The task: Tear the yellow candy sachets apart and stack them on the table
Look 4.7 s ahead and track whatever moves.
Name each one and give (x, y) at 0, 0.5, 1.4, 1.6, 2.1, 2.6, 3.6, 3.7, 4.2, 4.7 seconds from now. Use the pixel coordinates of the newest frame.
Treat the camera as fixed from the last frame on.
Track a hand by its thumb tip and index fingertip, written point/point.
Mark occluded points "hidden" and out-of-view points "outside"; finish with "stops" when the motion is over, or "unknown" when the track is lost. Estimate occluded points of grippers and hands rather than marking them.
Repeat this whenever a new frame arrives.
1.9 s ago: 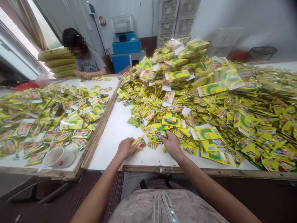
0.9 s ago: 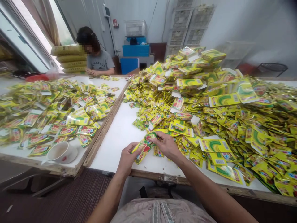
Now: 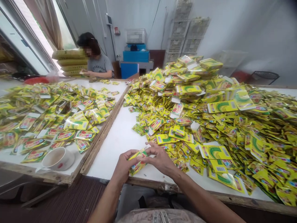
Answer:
yellow candy box: (138, 162) (92, 112) hidden hidden hidden hidden hidden hidden hidden hidden
yellow candy box: (166, 139) (158, 126) (126, 138) (126, 138) (125, 151) (130, 162) (130, 158) (131, 158) (134, 160) (139, 159)
green candy sachet: hidden hidden hidden (141, 129) (135, 139) (138, 153) hidden hidden hidden hidden
yellow candy sachet: hidden (159, 157) (159, 157) (159, 157) (159, 157) (159, 157) (148, 146) (148, 147) (141, 149) (146, 147)
left hand: (142, 157)/(141, 153) (100, 114)/(90, 110) (128, 142)/(121, 137) (131, 146)/(126, 135) (128, 147)/(127, 142) (133, 158)/(134, 153) (134, 154)/(133, 149) (134, 154)/(134, 149) (137, 153)/(138, 149) (142, 152)/(142, 148)
right hand: (141, 158)/(141, 158) (160, 129)/(153, 124) (144, 129)/(140, 130) (141, 130)/(139, 127) (136, 137)/(137, 138) (139, 147)/(139, 147) (150, 143)/(152, 146) (148, 140)/(151, 143) (142, 143)/(144, 147) (145, 142)/(148, 140)

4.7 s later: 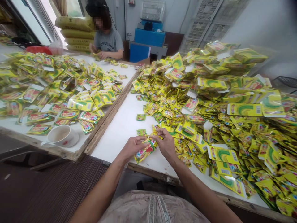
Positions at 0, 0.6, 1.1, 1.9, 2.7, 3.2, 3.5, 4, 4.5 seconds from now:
yellow candy box: (145, 150) (141, 152) (98, 99) hidden hidden hidden hidden hidden hidden
yellow candy box: (171, 131) (171, 131) (171, 130) (140, 146) (130, 150) (129, 154) (132, 152) (130, 151) (123, 144)
yellow candy sachet: hidden hidden hidden hidden (141, 148) (148, 145) (142, 140) (139, 139) (130, 134)
left hand: (149, 144)/(148, 140) (145, 142)/(146, 139) (105, 100)/(85, 89) (134, 140)/(128, 141) (132, 143)/(130, 140) (133, 147)/(130, 145) (136, 146)/(135, 143) (134, 143)/(135, 141) (127, 138)/(125, 136)
right hand: (153, 135)/(156, 132) (144, 149)/(145, 141) (170, 137)/(163, 127) (149, 143)/(148, 140) (142, 143)/(146, 145) (145, 140)/(146, 141) (139, 138)/(142, 132) (137, 141)/(139, 134) (145, 139)/(138, 134)

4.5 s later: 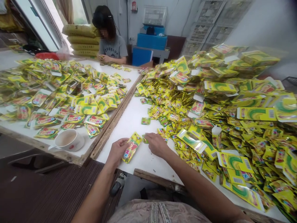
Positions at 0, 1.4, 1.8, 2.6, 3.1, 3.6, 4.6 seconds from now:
yellow candy box: (131, 149) (141, 155) (140, 152) hidden hidden hidden hidden
yellow candy box: (191, 141) (191, 141) (191, 141) (191, 139) (153, 137) (144, 143) (142, 147)
green candy sachet: (146, 139) (148, 146) hidden hidden hidden hidden hidden
yellow candy sachet: hidden hidden hidden hidden hidden (162, 133) (155, 130)
left hand: (134, 142)/(131, 140) (145, 149)/(145, 143) (144, 143)/(144, 138) (119, 101)/(102, 93) (153, 134)/(148, 132) (146, 139)/(144, 138) (145, 140)/(143, 138)
right hand: (152, 143)/(144, 138) (147, 143)/(146, 144) (143, 150)/(143, 138) (194, 136)/(190, 127) (159, 139)/(162, 137) (162, 139)/(162, 134) (155, 131)/(159, 133)

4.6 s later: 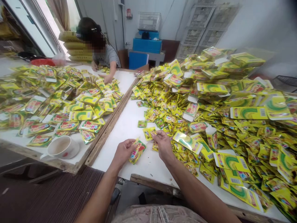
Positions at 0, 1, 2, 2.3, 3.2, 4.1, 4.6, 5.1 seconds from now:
yellow candy box: (137, 151) (136, 150) (134, 152) (137, 153) (129, 149) (136, 154) (139, 148) hidden
yellow candy sachet: (149, 133) (144, 135) (149, 151) (146, 142) (134, 140) hidden hidden hidden
green candy sachet: (142, 124) (142, 124) (142, 124) (142, 124) (145, 129) (142, 143) hidden hidden
left hand: (139, 144)/(138, 142) (137, 144)/(137, 142) (135, 144)/(135, 141) (137, 146)/(136, 143) (129, 142)/(128, 141) (137, 147)/(137, 141) (142, 148)/(142, 141) (122, 116)/(119, 116)
right hand: (149, 135)/(153, 136) (145, 134)/(150, 136) (152, 151)/(155, 152) (147, 141)/(149, 142) (147, 130)/(144, 128) (145, 141)/(142, 143) (140, 147)/(141, 149) (183, 142)/(181, 135)

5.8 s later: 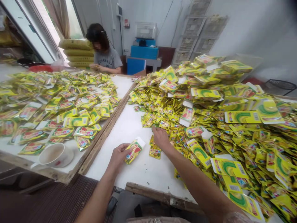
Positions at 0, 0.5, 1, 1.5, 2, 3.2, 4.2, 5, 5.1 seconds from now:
yellow candy box: (134, 151) (134, 156) (133, 158) (133, 157) (136, 162) (138, 166) (133, 164) hidden hidden
green candy sachet: (155, 127) (146, 143) (145, 146) (145, 146) (144, 152) hidden hidden hidden hidden
left hand: (135, 148)/(133, 145) (135, 151)/(134, 149) (134, 152)/(133, 149) (134, 152)/(134, 149) (137, 158)/(137, 154) (141, 160)/(140, 154) (139, 158)/(138, 152) (110, 117)/(99, 111) (120, 128)/(115, 124)
right hand: (156, 133)/(154, 128) (149, 139)/(147, 135) (148, 144)/(146, 143) (148, 141)/(148, 141) (143, 146)/(142, 146) (146, 156)/(145, 156) (142, 155)/(141, 146) (188, 124)/(186, 112) (190, 122)/(188, 113)

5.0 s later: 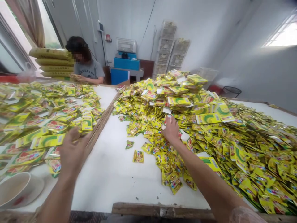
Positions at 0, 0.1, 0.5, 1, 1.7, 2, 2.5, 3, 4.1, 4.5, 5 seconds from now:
yellow candy box: (168, 121) (168, 120) (117, 169) (105, 170) (102, 174) (102, 174) (102, 174) (102, 174) (123, 183) (121, 183) (119, 191)
green candy sachet: (129, 144) (129, 144) (129, 144) (129, 149) (131, 182) (127, 175) (130, 178) (130, 184) hidden hidden hidden
yellow candy sachet: (138, 157) (138, 157) (138, 157) (138, 157) (138, 157) (140, 162) (133, 171) (131, 173) (133, 163) (129, 163) (133, 171)
left hand: (89, 133)/(76, 128) (101, 143)/(96, 139) (117, 163)/(118, 161) (104, 166)/(100, 168) (128, 177)/(127, 180) (127, 170)/(124, 174) (128, 170)/(125, 173) (128, 175)/(123, 168) (126, 176)/(124, 173) (126, 174)/(126, 168) (124, 180)/(125, 174)
right hand: (168, 129)/(166, 119) (170, 127)/(167, 119) (130, 157)/(122, 157) (133, 153)/(128, 153) (133, 178)/(136, 180) (141, 161)/(136, 154) (133, 166)/(139, 166) (129, 178)/(129, 175) (131, 166)/(130, 163) (130, 162)/(135, 163) (134, 174)/(137, 167)

